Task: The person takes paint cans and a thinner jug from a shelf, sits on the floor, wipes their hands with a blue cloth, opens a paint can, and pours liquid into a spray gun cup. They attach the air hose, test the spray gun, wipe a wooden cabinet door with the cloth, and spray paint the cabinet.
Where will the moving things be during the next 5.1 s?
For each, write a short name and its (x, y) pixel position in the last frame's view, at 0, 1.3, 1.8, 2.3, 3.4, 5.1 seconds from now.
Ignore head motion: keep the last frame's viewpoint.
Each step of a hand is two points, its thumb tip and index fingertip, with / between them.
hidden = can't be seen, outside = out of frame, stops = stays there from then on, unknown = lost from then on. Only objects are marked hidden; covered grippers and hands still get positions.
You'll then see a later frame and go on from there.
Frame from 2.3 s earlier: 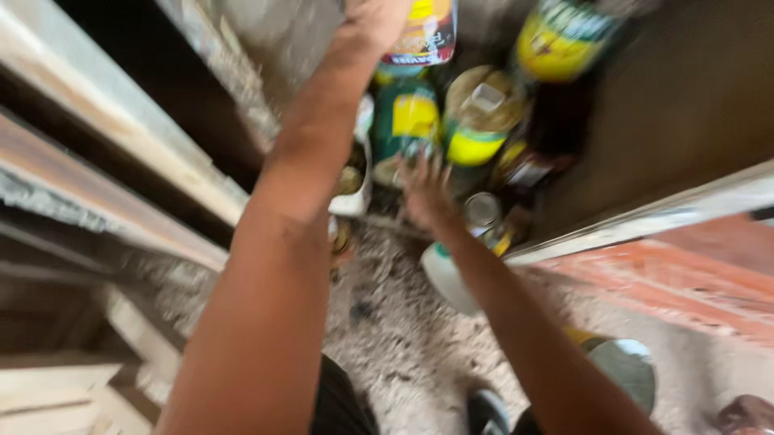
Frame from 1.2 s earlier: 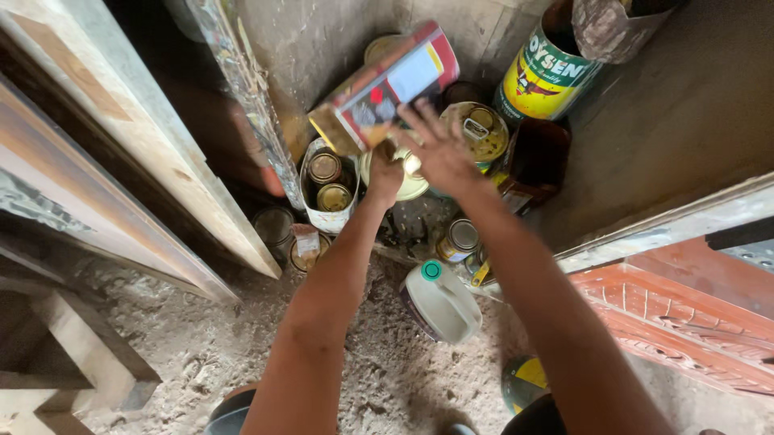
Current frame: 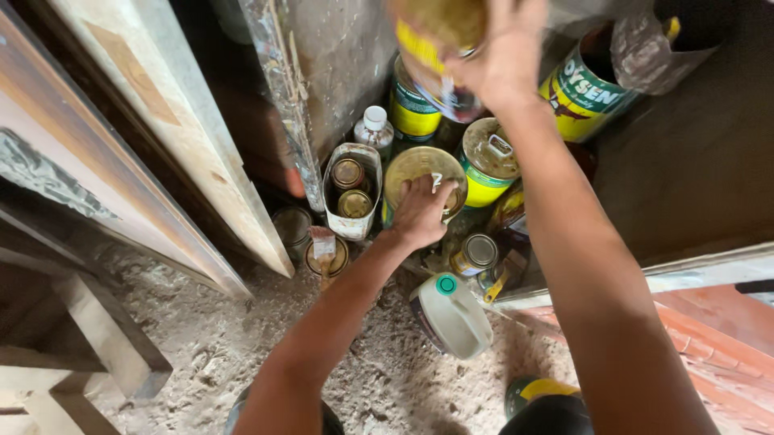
red rectangular tin: (438, 54) (404, 137) (423, 139) (420, 142) hidden (436, 125)
green and yellow paint can with gold lid: (423, 188) (374, 285) (390, 291) (388, 295) outside (383, 361)
left hand: (445, 218)/(460, 175) (373, 321)/(399, 289) (387, 338)/(416, 298) (400, 333)/(425, 299) outside (455, 392)/(419, 376)
right hand: (443, 59)/outside (386, 146)/(432, 127) (390, 117)/(461, 98) (421, 163)/(392, 111) (505, 417)/(516, 365) unknown

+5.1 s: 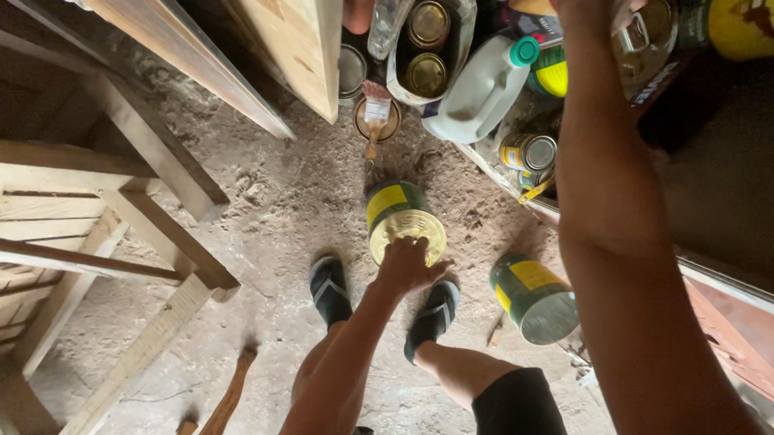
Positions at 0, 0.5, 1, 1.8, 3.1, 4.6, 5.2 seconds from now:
green and yellow paint can with gold lid: (403, 227) (416, 213) (415, 210) (424, 259) (476, 409) (564, 393) (590, 401)
left hand: (452, 262)/(427, 241) (461, 257)/(443, 228) (465, 252)/(446, 217) (460, 277)/(440, 253) (490, 405)/(469, 388) outside outside

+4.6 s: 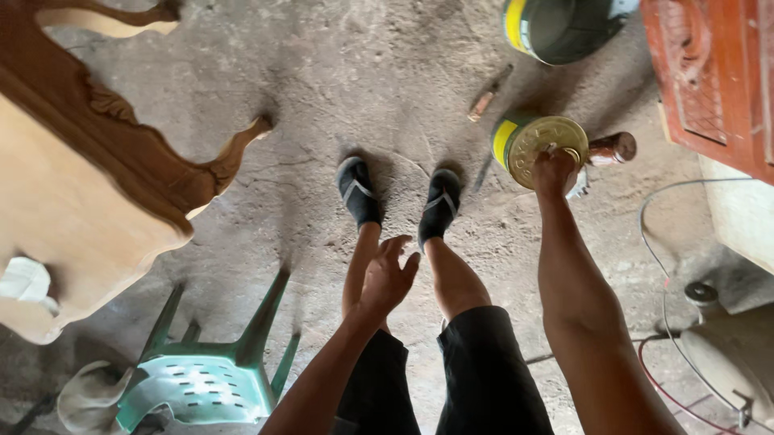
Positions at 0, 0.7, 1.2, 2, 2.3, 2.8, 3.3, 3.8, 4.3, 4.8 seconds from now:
green and yellow paint can with gold lid: (541, 150) (558, 138) stops
left hand: (417, 254)/(408, 234) (467, 260)/(464, 224) (423, 249)/(400, 207) outside/(553, 363) outside outside outside unknown
right hand: (539, 141)/(542, 149) outside unknown

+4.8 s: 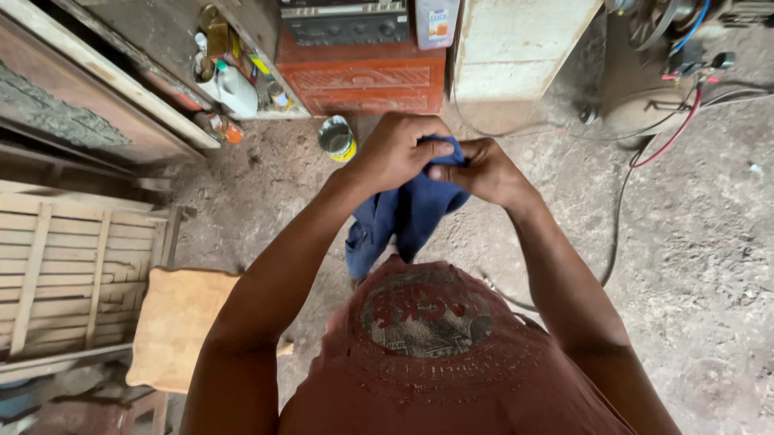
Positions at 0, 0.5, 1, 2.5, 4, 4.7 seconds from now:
white plastic jug with green cap: (236, 91) (236, 91) (236, 91) hidden (249, 107) (358, 247)
blue cloth: (405, 208) (433, 230) (417, 214) (316, 217) (276, 165) (384, 235)
left hand: (450, 147)/(449, 139) (402, 197)/(404, 188) (366, 254)/(365, 250) (305, 271)/(299, 269) (238, 103)/(237, 106) (344, 253)/(343, 254)
right hand: (432, 177)/(427, 161) (418, 237)/(421, 236) (433, 214)/(437, 215) (316, 215)/(319, 215) (278, 170)/(282, 173) (369, 247)/(374, 250)

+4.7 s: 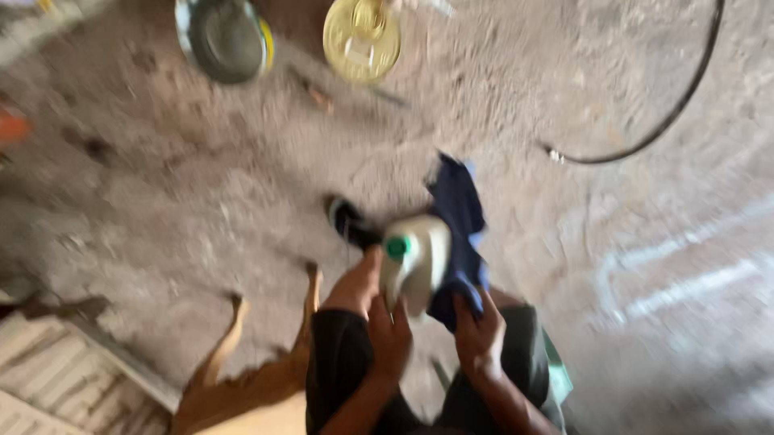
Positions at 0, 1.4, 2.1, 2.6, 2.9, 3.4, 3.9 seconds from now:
white plastic jug with green cap: (415, 260) (481, 136) (501, 138) (477, 136) (449, 121) (451, 113) (479, 129)
blue cloth: (460, 242) (545, 154) (543, 150) (539, 149) (546, 156) (516, 158) (503, 152)
left hand: (405, 286)/(398, 279) (473, 115)/(470, 92) (494, 120)/(500, 98) (484, 93)/(460, 89) (523, 90)/(511, 71) (531, 75)/(525, 65) (487, 95)/(476, 80)
right hand: (457, 282)/(460, 275) (524, 87)/(527, 67) (514, 86)/(520, 84) (482, 100)/(486, 95) (496, 88)/(495, 83) (493, 81)/(493, 77) (479, 75)/(477, 74)

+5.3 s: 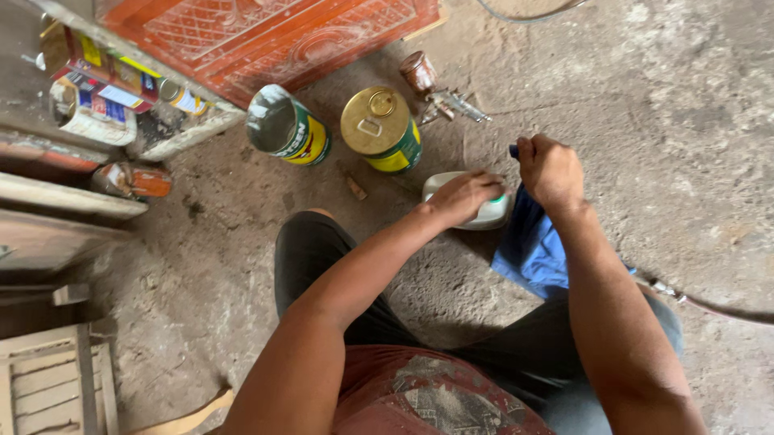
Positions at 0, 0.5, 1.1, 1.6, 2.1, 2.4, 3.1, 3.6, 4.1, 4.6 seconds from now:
white plastic jug with green cap: (467, 201) (373, 208) (211, 161) (205, 165) stops
blue cloth: (532, 242) (516, 256) (494, 259) (478, 230) (490, 232) (491, 232) (494, 236) (488, 232) (308, 196) (257, 235)
left hand: (485, 207)/(508, 180) (365, 201)/(366, 189) (204, 152)/(187, 154) (434, 160)/(445, 154) (474, 130)/(492, 139) (504, 140)/(506, 130) (521, 170)/(523, 167) (499, 147)/(509, 159) (294, 165)/(315, 173) (235, 223)/(231, 227)
right hand: (520, 136)/(529, 154) (475, 191)/(493, 192) (477, 210)/(477, 206) (469, 173)/(445, 157) (518, 164)/(474, 127) (507, 174)/(504, 121) (528, 149)/(513, 112) (479, 197)/(480, 178) (417, 202)/(430, 192) (353, 201)/(348, 182)

